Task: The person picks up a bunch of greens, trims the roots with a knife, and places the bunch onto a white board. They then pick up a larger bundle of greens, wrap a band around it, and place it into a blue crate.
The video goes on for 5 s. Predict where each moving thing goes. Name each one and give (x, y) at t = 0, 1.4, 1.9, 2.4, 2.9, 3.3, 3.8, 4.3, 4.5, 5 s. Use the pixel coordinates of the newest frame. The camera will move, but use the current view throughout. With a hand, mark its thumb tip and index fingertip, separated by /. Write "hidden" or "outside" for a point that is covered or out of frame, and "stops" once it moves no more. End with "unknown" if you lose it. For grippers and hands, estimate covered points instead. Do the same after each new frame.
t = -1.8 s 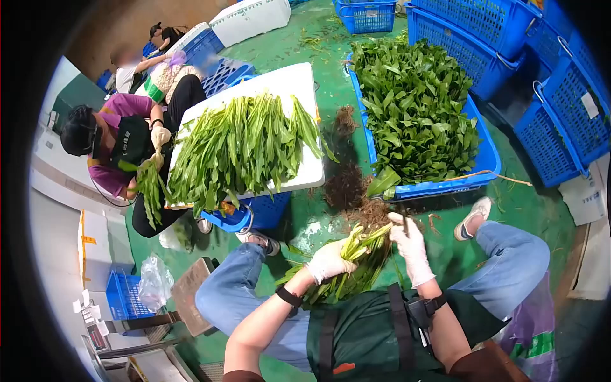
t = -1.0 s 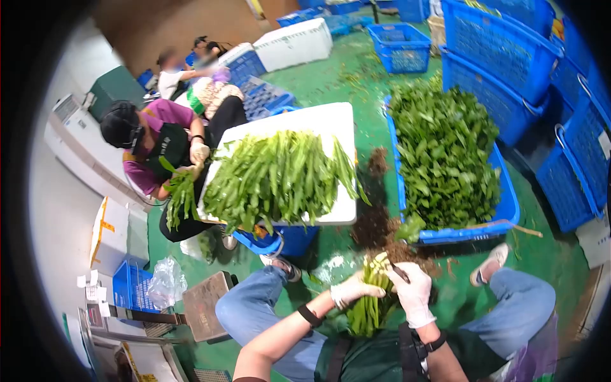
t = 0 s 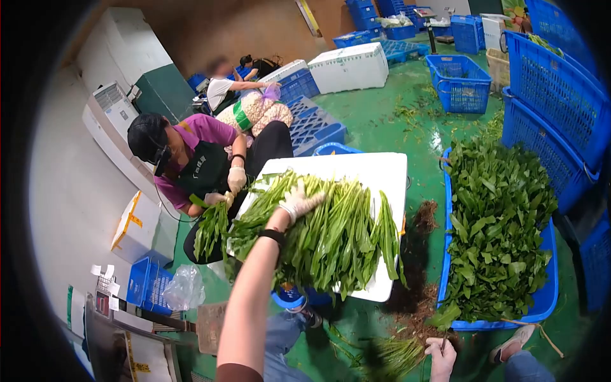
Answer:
small knife: (444, 342) (462, 342) (461, 342) (443, 356) hidden hidden hidden hidden (459, 357) (441, 362)
small bunch of long greens: (401, 353) (404, 357) (394, 341) (359, 341) (389, 361) (389, 381) (387, 381) (397, 365) (380, 367) (378, 370)
left hand: (325, 196)/(300, 177) (406, 375)/(390, 344) (382, 347)/(382, 342) (344, 343)/(342, 339) (365, 374)/(370, 366) outside/(395, 367) (397, 368)/(399, 362) outside/(416, 365) (395, 375)/(412, 363) (401, 367)/(415, 363)
right hand: (434, 344)/(430, 342) (451, 340)/(448, 336) (449, 344)/(447, 339) (434, 354)/(435, 349) (434, 354)/(424, 350) (414, 365)/(415, 360) (406, 372)/(410, 360) (422, 366)/(432, 347) (444, 359)/(447, 345) (423, 360)/(422, 356)

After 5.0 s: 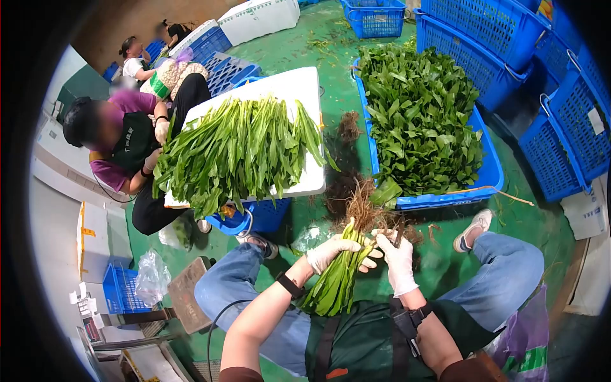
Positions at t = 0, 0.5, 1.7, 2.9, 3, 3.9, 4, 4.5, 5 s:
small knife: (399, 235) (389, 233) (398, 238) hidden hidden (402, 239) (403, 239) (379, 246) (379, 250)
small bunch of long greens: (342, 267) (342, 271) (339, 262) (339, 274) (340, 274) (343, 273) (343, 273) (336, 273) (340, 280)
left hand: (359, 247)/(374, 244) (365, 258)/(374, 256) (357, 237)/(360, 235) (364, 247)/(367, 251) (365, 247)/(369, 251) (365, 251)/(371, 250) (366, 252)/(372, 252) (359, 245)/(366, 248) (365, 253)/(371, 261)
right hand: (380, 236)/(377, 233) (370, 241)/(371, 235) (390, 243)/(391, 237) (383, 249)/(382, 243) (383, 250)/(382, 243) (387, 243)/(392, 245) (388, 243)/(393, 244) (384, 249)/(384, 246) (381, 254)/(380, 250)

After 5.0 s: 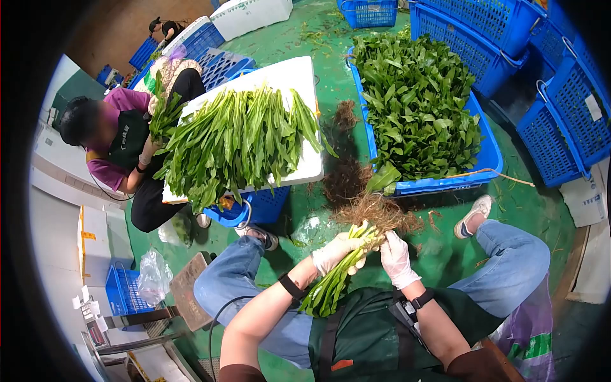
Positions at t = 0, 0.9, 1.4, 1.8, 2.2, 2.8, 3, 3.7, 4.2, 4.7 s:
small knife: (380, 235) (380, 243) (373, 237) (388, 229) (398, 226) (378, 237) (377, 240) (392, 227) (371, 239) (387, 227)
small bunch of long greens: (342, 267) (333, 262) (332, 262) (332, 264) (343, 269) (342, 267) (343, 267) (345, 271) (338, 266) (335, 256)
left hand: (366, 238)/(373, 247) (361, 239)/(364, 243) (355, 242)/(353, 242) (360, 247)/(359, 246) (373, 249)/(376, 251) (366, 241)/(372, 255) (365, 244)/(370, 257) (371, 251)/(373, 266) (368, 248)/(361, 249) (356, 230)/(362, 226)
right hand: (382, 239)/(381, 236) (391, 236)/(390, 235) (378, 241)/(380, 238) (376, 234)/(377, 228) (383, 230)/(383, 229) (385, 240)/(382, 233) (381, 244)/(377, 237) (383, 236)/(384, 230) (378, 243)/(378, 240) (393, 238)/(394, 235)

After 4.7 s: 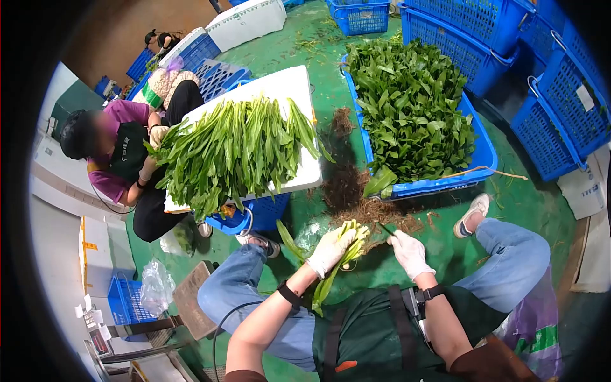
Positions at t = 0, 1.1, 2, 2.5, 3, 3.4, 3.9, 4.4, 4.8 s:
small knife: (386, 229) (382, 228) hidden hidden hidden (557, 160) (550, 154) (522, 139) (437, 110)
small bunch of long greens: (336, 258) (342, 265) (197, 151) (232, 141) hidden hidden hidden hidden hidden
large bundle of greens: hidden hidden hidden hidden hidden (455, 124) (447, 127) (452, 109) (408, 113)
brown straw band: hidden hidden hidden hidden hidden hidden hidden (468, 118) (442, 101)
left hand: (355, 232)/(361, 228) (365, 240)/(367, 243) (215, 97)/(210, 94) (252, 120)/(229, 102) (468, 141)/(495, 115) (465, 149)/(474, 136) (448, 142)/(451, 142) (424, 143)/(442, 136) (396, 166)/(417, 140)
right hand: (393, 240)/(393, 237) (383, 234)/(379, 239) (387, 227)/(378, 232) (377, 225)/(371, 231) (543, 172)/(532, 176) (553, 164)/(545, 164) (547, 159)/(539, 163) (516, 141)/(511, 142) (434, 119)/(443, 122)

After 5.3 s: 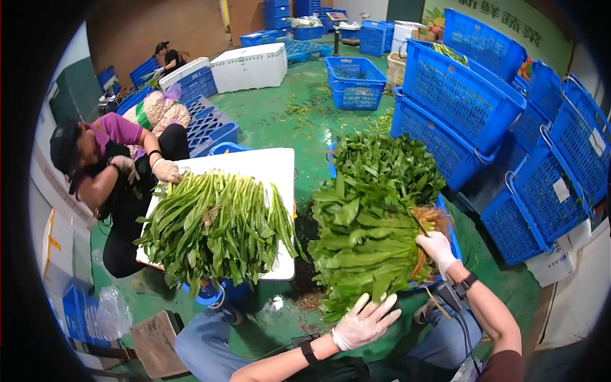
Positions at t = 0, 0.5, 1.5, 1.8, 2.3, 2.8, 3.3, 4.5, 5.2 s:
small knife: (420, 225) hidden hidden hidden hidden hidden hidden (372, 298) (365, 307)
large bundle of greens: (372, 248) (352, 316) (337, 323) (314, 330) (291, 318) (283, 320) (277, 317) (311, 317) (311, 317)
brown straw band: (420, 250) (401, 297) (371, 329) (332, 336) (305, 312) (301, 307) (300, 305) (304, 291) (323, 280)
blue crate of greens: (396, 210) (392, 198) stops
left hand: (387, 327)/(400, 310) (334, 335)/(354, 327) (315, 335)/(331, 335) (295, 354)/(300, 354) (315, 331)/(305, 331) (306, 314)/(299, 315) (301, 312)/(298, 315) (317, 312)/(319, 295) (311, 327)/(310, 310)
right hand: (419, 238)/(423, 244) (391, 333)/(403, 335) (365, 334)/(370, 335) (327, 334)/(333, 335) (331, 310)/(336, 307) (311, 311)/(315, 309) (310, 311)/(311, 311) (372, 307)/(367, 312) (365, 315)/(360, 320)

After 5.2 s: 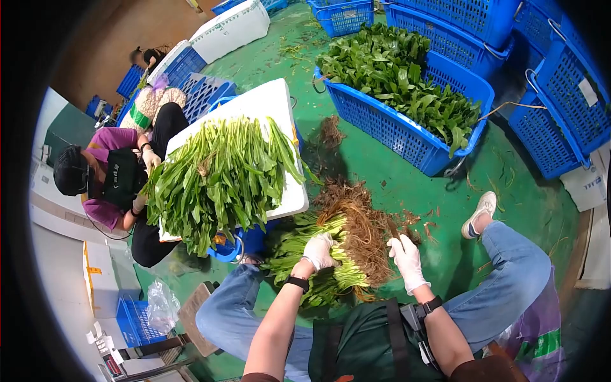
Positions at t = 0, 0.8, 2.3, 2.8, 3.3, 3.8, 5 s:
small knife: (393, 230) (432, 201) (412, 223) (415, 225) (437, 209) (419, 222) hidden
handful of rooted greens: (327, 250) (348, 272) (359, 270) (376, 267) (376, 257) (384, 268) (370, 257)
left hand: (339, 263)/(335, 243) (359, 255)/(378, 244) (390, 241)/(385, 239) (406, 240)/(389, 235) (402, 233)/(403, 225) (411, 243)/(414, 236) (405, 247)/(401, 231)
right hand: (395, 240)/(390, 246) (422, 211)/(413, 204) (414, 238)/(412, 232) (420, 235)/(421, 231) (437, 226)/(436, 224) (425, 234)/(427, 231) (441, 232)/(439, 231)

